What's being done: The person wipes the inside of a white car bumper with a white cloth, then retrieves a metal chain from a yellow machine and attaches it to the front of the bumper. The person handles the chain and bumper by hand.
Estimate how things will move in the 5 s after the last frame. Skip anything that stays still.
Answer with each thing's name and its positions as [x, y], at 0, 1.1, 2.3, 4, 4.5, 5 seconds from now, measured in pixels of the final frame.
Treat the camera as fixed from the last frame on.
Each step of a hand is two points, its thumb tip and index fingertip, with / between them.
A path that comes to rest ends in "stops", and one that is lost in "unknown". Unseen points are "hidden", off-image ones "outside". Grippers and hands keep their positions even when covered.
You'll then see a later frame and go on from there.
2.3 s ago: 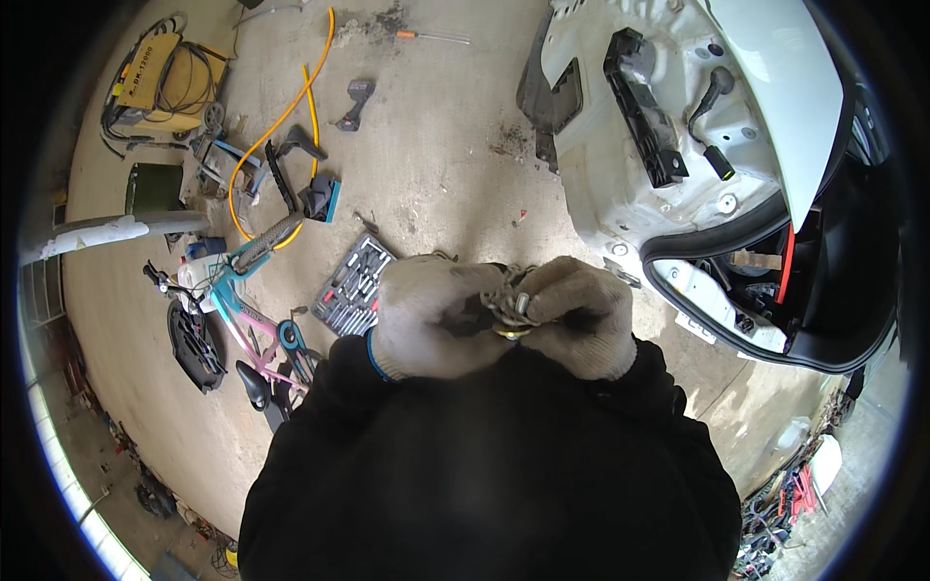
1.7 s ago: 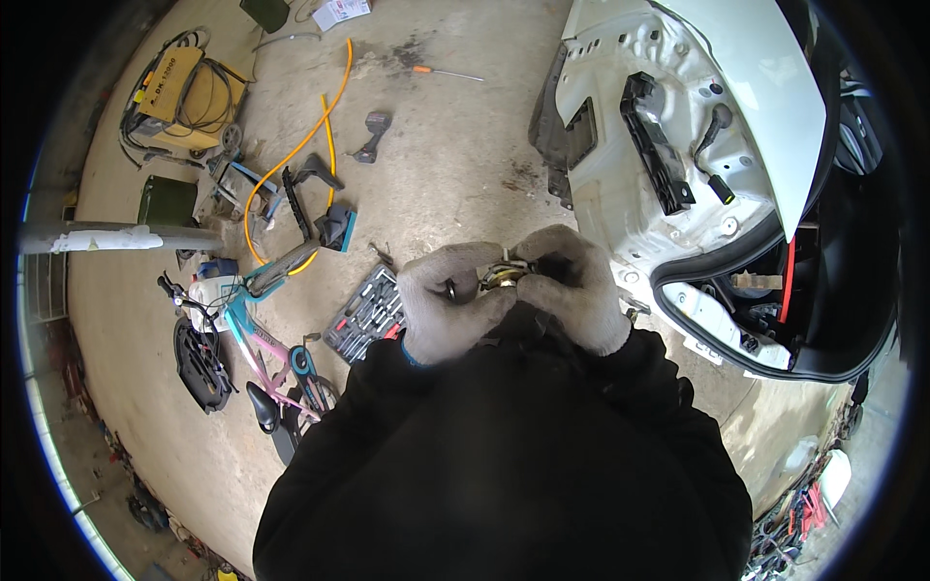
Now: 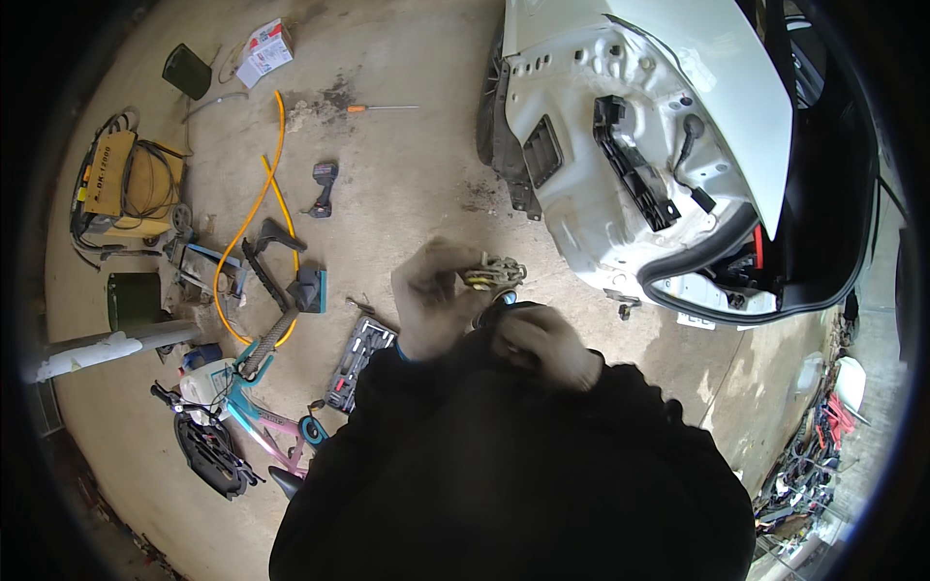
short metal chain with bolt and washers: [496, 273] [548, 101] [600, 94] [589, 100] [596, 96] [589, 87]
left hand: [491, 296]/[477, 257] [533, 82]/[548, 78] [589, 87]/[605, 74] [585, 86]/[589, 73] [594, 90]/[594, 74] [585, 86]/[586, 72]
right hand: [507, 337]/[503, 331] [538, 125]/[540, 127] [577, 98]/[595, 102] [556, 114]/[565, 117] [554, 117]/[578, 119] [560, 102]/[575, 101]

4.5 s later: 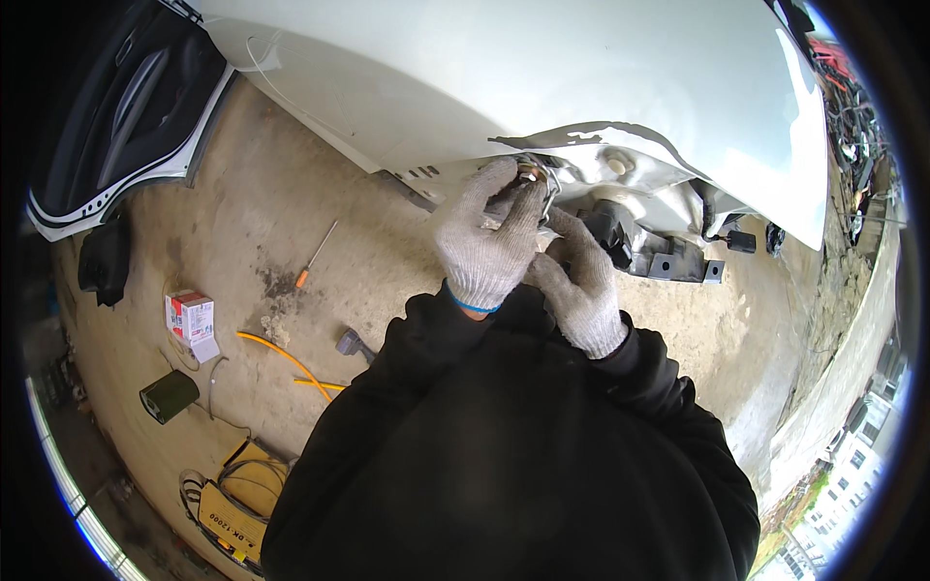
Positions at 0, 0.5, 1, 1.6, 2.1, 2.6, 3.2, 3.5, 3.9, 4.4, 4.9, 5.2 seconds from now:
short metal chain with bolt and washers: [539, 186] [524, 186] [505, 267] [488, 326] [481, 320] [484, 310] [484, 311] [486, 310] [475, 311] [490, 311] [520, 339] [505, 400]
left hand: [535, 190]/[513, 164] [519, 191]/[500, 167] [495, 282]/[482, 248] [487, 345]/[479, 319] [475, 334]/[474, 312] [478, 324]/[475, 302] [490, 332]/[482, 315] [485, 324]/[476, 307] [475, 322]/[470, 304] [460, 334]/[471, 309] [502, 368]/[511, 335] [481, 411]/[502, 385]
right hand: [532, 263]/[540, 218] [530, 258]/[533, 227] [507, 296]/[518, 264] [498, 341]/[496, 325] [494, 339]/[506, 330] [477, 331]/[486, 327] [485, 327]/[487, 328] [487, 322]/[487, 309] [489, 322]/[485, 327] [505, 328]/[496, 318] [510, 367]/[509, 353] [502, 415]/[505, 411]

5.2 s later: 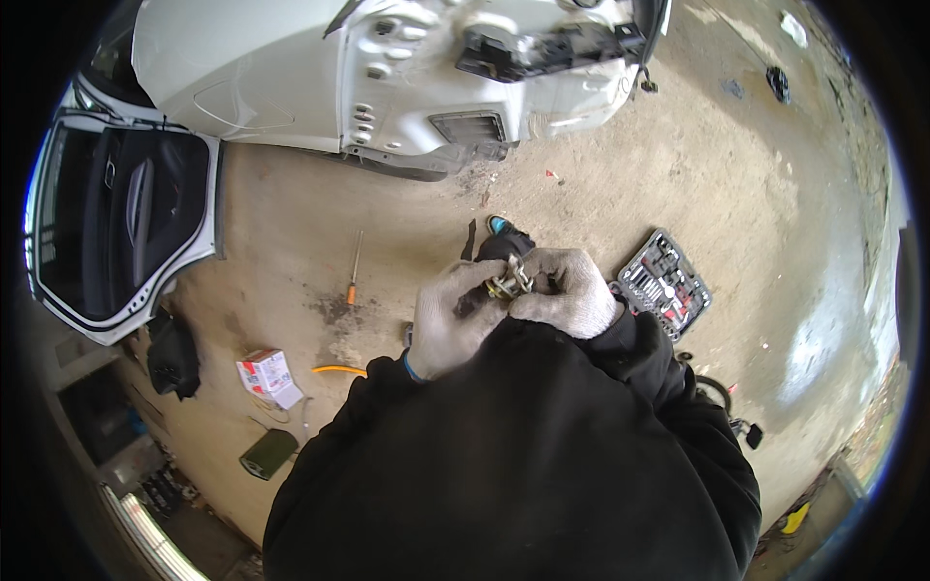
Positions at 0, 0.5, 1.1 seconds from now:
short metal chain with bolt and washers: [513, 279] [522, 281] [538, 292]
left hand: [496, 303]/[502, 264] [500, 302]/[513, 288] [514, 312]/[529, 293]
right hand: [513, 294]/[517, 291] [522, 300]/[510, 295] [530, 305]/[539, 327]

